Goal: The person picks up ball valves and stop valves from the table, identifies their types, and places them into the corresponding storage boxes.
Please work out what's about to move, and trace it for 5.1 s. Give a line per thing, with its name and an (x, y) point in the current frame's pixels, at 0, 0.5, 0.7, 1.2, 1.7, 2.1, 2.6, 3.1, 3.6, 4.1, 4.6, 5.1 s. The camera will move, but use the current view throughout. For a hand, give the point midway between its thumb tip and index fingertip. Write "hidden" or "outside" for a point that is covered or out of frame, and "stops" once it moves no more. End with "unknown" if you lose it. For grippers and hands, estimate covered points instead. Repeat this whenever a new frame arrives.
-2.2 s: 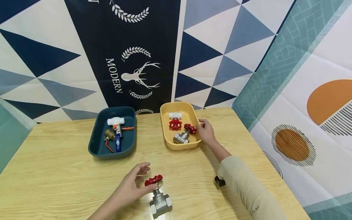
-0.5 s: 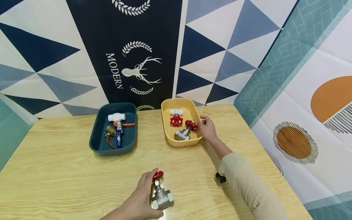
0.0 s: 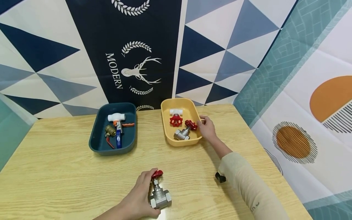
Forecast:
steel stop valve with red handwheel: (158, 193) (153, 177) (152, 170) (150, 156) (157, 145) (159, 138) (156, 134) (158, 130) (159, 127) (160, 123) (163, 120) (168, 118)
left hand: (165, 189) (158, 174) (157, 166) (155, 153) (162, 143) (164, 136) (162, 131) (163, 127) (165, 124) (165, 120) (169, 117) (173, 115)

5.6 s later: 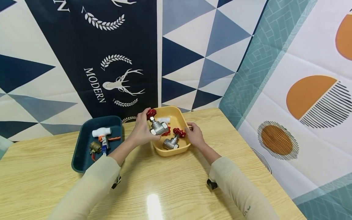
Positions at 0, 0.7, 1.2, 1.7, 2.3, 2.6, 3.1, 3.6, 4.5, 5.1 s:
steel stop valve with red handwheel: (156, 125) (159, 120) (161, 117) (163, 115) (169, 114) (171, 115) (173, 115) (173, 117) (173, 120) (173, 120)
left hand: (162, 121) (164, 117) (166, 115) (168, 113) (174, 112) (176, 113) (178, 113) (178, 114) stops

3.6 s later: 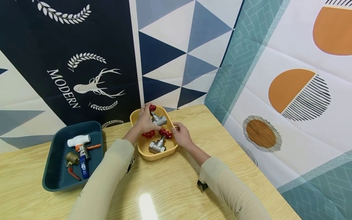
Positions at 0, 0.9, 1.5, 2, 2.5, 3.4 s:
steel stop valve with red handwheel: (157, 118) (157, 121) (157, 121) (155, 123) stops
left hand: (162, 114) (164, 117) (163, 116) (161, 119) (160, 118) (145, 118)

